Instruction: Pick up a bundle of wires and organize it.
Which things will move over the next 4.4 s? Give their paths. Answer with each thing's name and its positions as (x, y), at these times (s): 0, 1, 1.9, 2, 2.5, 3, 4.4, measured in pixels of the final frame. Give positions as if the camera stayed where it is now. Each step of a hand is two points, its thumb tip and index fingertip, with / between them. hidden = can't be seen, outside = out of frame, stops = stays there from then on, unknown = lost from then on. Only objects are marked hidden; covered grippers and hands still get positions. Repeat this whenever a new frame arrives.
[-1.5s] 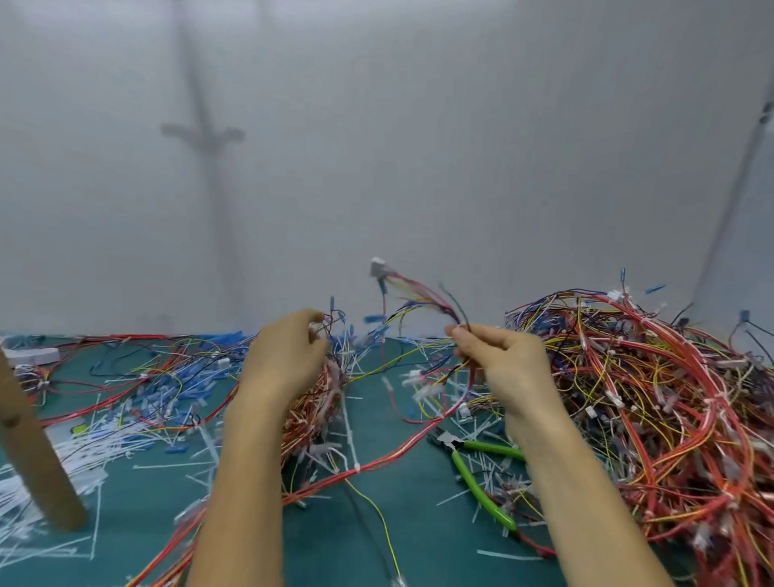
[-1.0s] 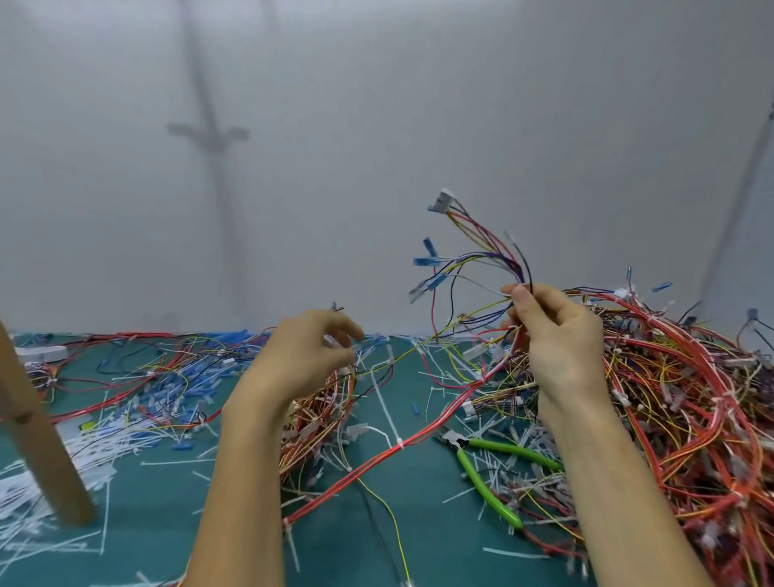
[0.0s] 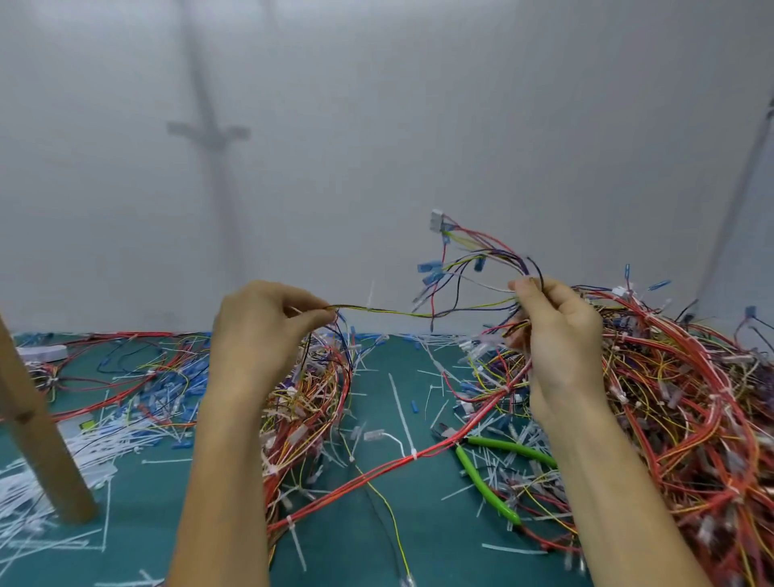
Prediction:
multicolored wire bundle with connectors: (527, 327) (495, 348) (530, 330) (530, 332) (512, 370) (415, 312) (448, 332)
left hand: (338, 308)/(334, 309) (369, 295)/(374, 288) (355, 353)/(339, 357) (419, 349)/(389, 367) (453, 438)/(454, 434) (412, 333)/(410, 327) (448, 370)/(441, 383)
right hand: (511, 280)/(510, 285) (440, 301)/(448, 304) (481, 282)/(486, 276) (481, 282)/(486, 276) (500, 270)/(477, 292) (444, 295)/(425, 296) (456, 304)/(437, 304)

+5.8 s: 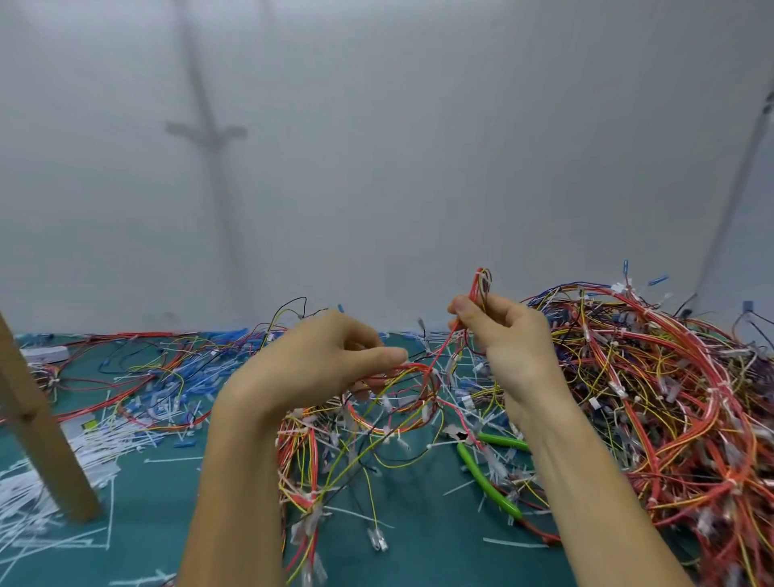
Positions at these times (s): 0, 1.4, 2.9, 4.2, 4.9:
multicolored wire bundle with connectors: (466, 327) (491, 344) (480, 331) (402, 323) (475, 329)
left hand: (410, 350)/(389, 380) (292, 381)/(338, 383) (336, 373)/(338, 387) (395, 311)/(409, 295) (379, 297)/(395, 301)
right hand: (456, 297)/(450, 304) (489, 278)/(492, 314) (483, 292)/(460, 316) (502, 298)/(466, 329) (484, 309)/(465, 295)

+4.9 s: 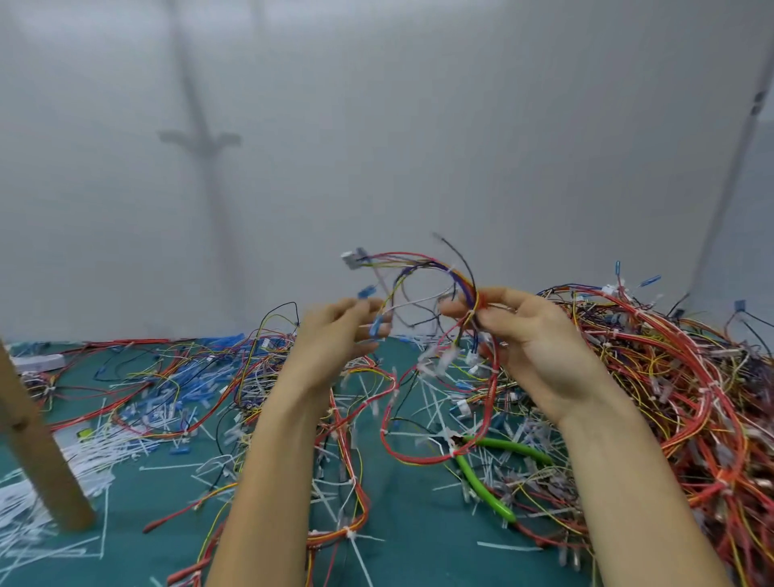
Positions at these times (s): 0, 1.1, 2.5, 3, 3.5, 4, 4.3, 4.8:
multicolored wire bundle with connectors: (466, 333) (577, 294) (557, 297) (482, 327) (444, 339) (447, 338) (453, 344) (498, 321)
left hand: (371, 302)/(386, 305) (395, 439)/(403, 432) (419, 373)/(410, 402) (399, 243)/(431, 279) (393, 261)/(416, 270) (403, 262)/(424, 275) (421, 270)/(431, 275) (399, 309)/(400, 318)
right hand: (475, 313)/(455, 299) (588, 225)/(549, 246) (558, 240)/(515, 237) (479, 269)/(448, 281) (434, 297)/(418, 318) (473, 297)/(450, 293) (438, 301)/(445, 312) (500, 261)/(481, 268)

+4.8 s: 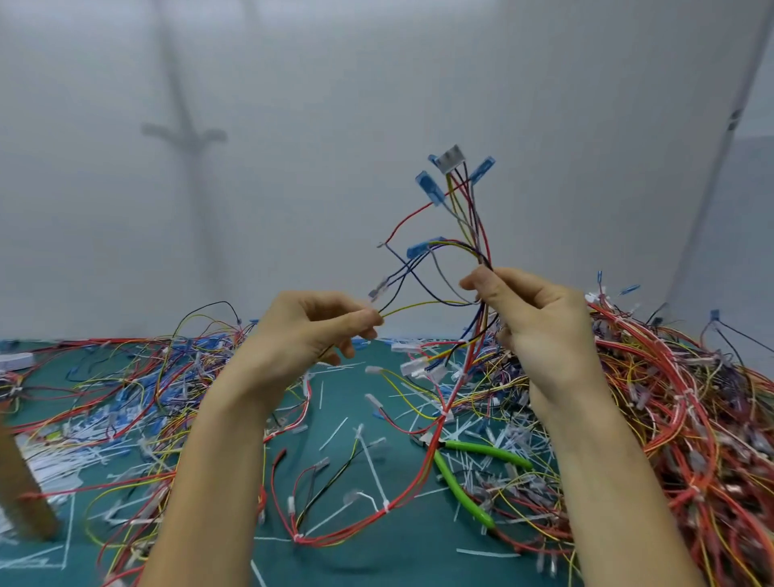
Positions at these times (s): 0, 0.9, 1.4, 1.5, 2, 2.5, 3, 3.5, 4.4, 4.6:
multicolored wire bundle with connectors: (479, 327) (494, 325) (489, 327) (479, 335) (405, 329) (388, 327) (419, 328) (401, 329) (403, 313) (411, 314)
left hand: (381, 312)/(382, 322) (321, 277)/(339, 259) (351, 304)/(397, 297) (426, 324)/(438, 341) (405, 302)/(410, 300) (365, 272)/(378, 261) (409, 301)/(389, 312) (415, 334)/(422, 327) (362, 301)/(366, 308) (398, 343)/(388, 366)
right hand: (482, 267)/(464, 273) (495, 265)/(482, 275) (483, 266)/(473, 271) (473, 268)/(464, 273) (439, 286)/(440, 268) (389, 344)/(388, 338) (416, 307)/(423, 296) (414, 308)/(408, 287) (407, 321)/(390, 325) (419, 310)/(403, 314)

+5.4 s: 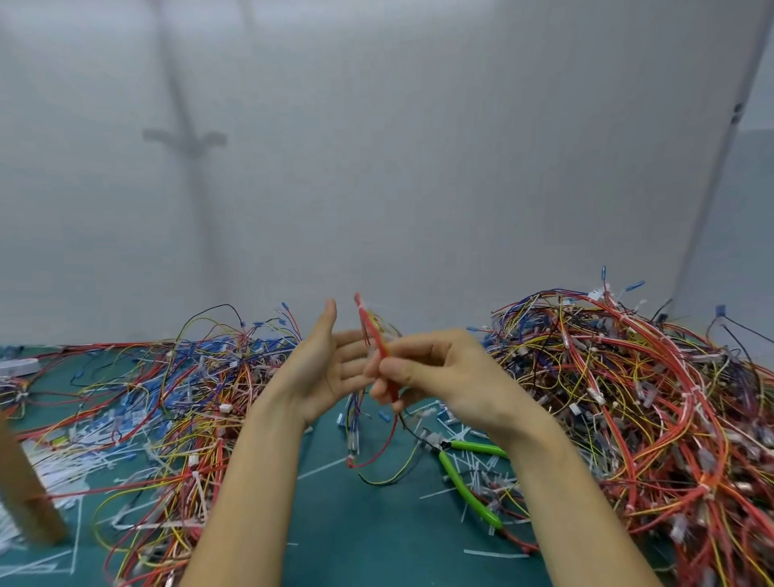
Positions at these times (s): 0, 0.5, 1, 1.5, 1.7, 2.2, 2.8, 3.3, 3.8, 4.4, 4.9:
multicolored wire bundle with connectors: (375, 351) (347, 353) (428, 324) (437, 326) (422, 336) (407, 349) (418, 356) (500, 304) (521, 294) (436, 338) (397, 345)
left hand: (337, 301)/(385, 339) (337, 295)/(345, 287) (429, 345)/(434, 322) (378, 332)/(393, 329) (325, 321)/(369, 289) (332, 271)/(389, 278) (400, 302)/(386, 287) (363, 434)/(402, 412) (367, 367)/(377, 383) (380, 312)/(413, 301) (421, 293)/(414, 293)
right hand: (381, 362)/(368, 370) (392, 435)/(401, 436) (435, 269)/(426, 273) (445, 285)/(431, 277) (424, 306)/(410, 300) (409, 326)/(391, 327) (407, 309)/(398, 318) (520, 258)/(502, 259) (563, 263)/(545, 263) (454, 285)/(430, 286) (418, 304)/(409, 298)

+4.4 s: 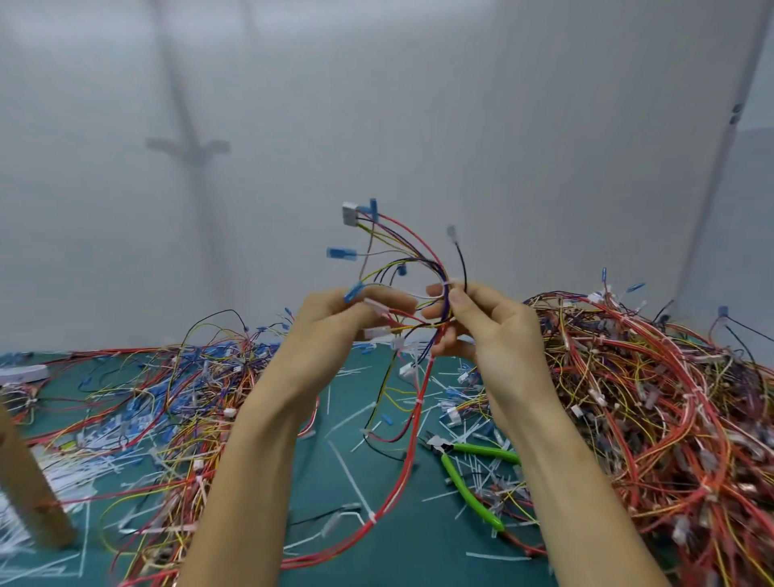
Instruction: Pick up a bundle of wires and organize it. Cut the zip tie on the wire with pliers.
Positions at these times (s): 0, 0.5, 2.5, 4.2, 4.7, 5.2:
multicolored wire bundle with connectors: (435, 341) (397, 349) (361, 348) hidden hidden (374, 347)
green-handled cutting pliers: (468, 468) (468, 468) (467, 358) (425, 350) (423, 352) (418, 357)
left hand: (379, 316)/(413, 305) (420, 297)/(413, 297) (345, 288)/(361, 294) unknown
right hand: (452, 289)/(429, 290) (417, 308)/(409, 302) (468, 331)/(443, 338) (416, 305)/(407, 348) (414, 305)/(405, 351) (410, 307)/(402, 357)

